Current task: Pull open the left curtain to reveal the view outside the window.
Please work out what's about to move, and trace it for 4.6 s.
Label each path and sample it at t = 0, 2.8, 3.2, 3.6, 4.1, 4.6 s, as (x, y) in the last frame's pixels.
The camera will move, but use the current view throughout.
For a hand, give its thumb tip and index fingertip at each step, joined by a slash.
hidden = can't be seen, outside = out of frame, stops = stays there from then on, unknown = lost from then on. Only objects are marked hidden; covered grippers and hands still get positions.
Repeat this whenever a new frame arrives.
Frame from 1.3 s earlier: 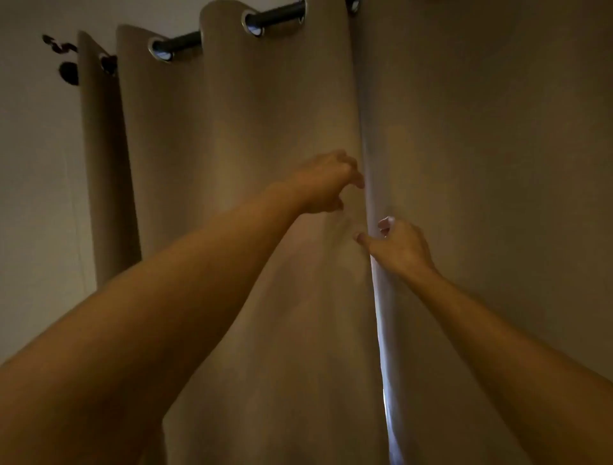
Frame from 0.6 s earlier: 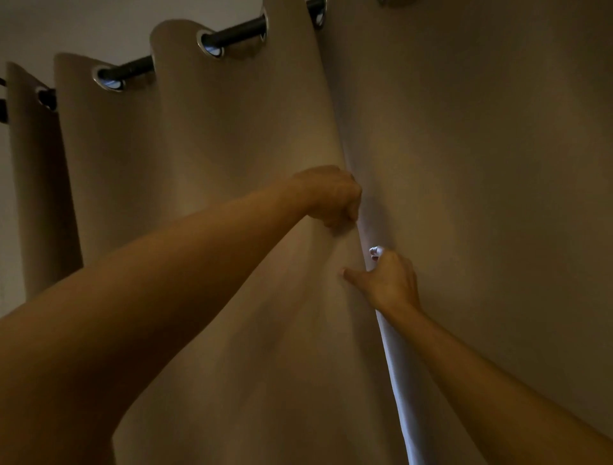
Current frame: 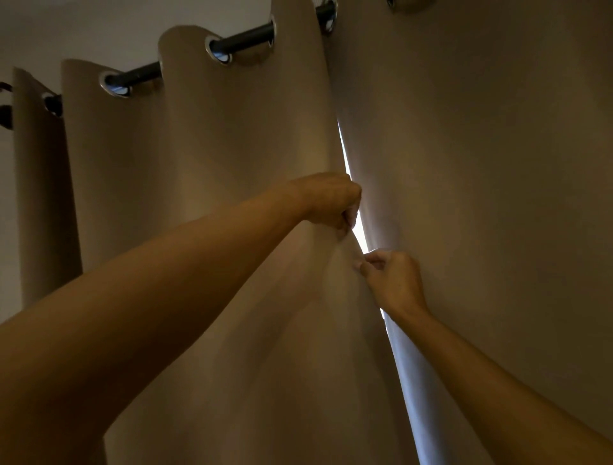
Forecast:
tan grommet curtain panel: (225, 264) (147, 283) (140, 283) (130, 283) (117, 282) (102, 283)
right hand: (357, 262)/(356, 263) (198, 285)/(196, 282) (181, 287)/(177, 286) (160, 290)/(159, 289) (135, 294)/(136, 291) (102, 297)/(102, 294)

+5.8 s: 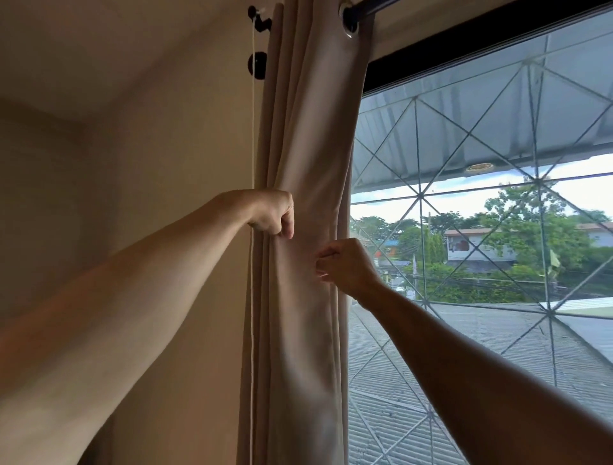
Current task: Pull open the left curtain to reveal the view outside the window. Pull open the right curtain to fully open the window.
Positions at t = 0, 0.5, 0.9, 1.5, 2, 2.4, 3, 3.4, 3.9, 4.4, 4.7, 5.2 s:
left hand: (268, 223)/(291, 236) (392, 210)/(399, 210) outside outside outside outside outside unknown
right hand: (319, 265)/(313, 264) (482, 255)/(483, 244) outside outside outside outside unknown

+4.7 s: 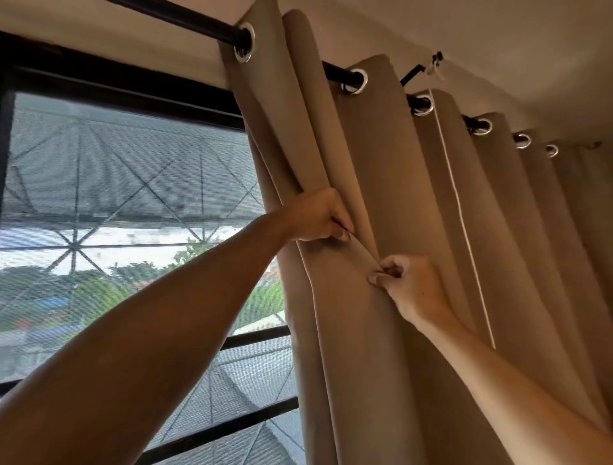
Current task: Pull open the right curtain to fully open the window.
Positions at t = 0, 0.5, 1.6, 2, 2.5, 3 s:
tan grommet curtain panel: (369, 264) (394, 259) (416, 253) (433, 250) (456, 247) (447, 254)
left hand: (346, 236)/(352, 233) (384, 235)/(388, 231) (427, 235)/(433, 232) (445, 233)/(449, 229) (464, 229)/(467, 227) (452, 238)/(455, 235)
right hand: (366, 275)/(370, 278) (404, 270)/(407, 274) (445, 268)/(452, 272) (462, 264)/(466, 268) (481, 260)/(485, 265) (466, 268)/(468, 270)

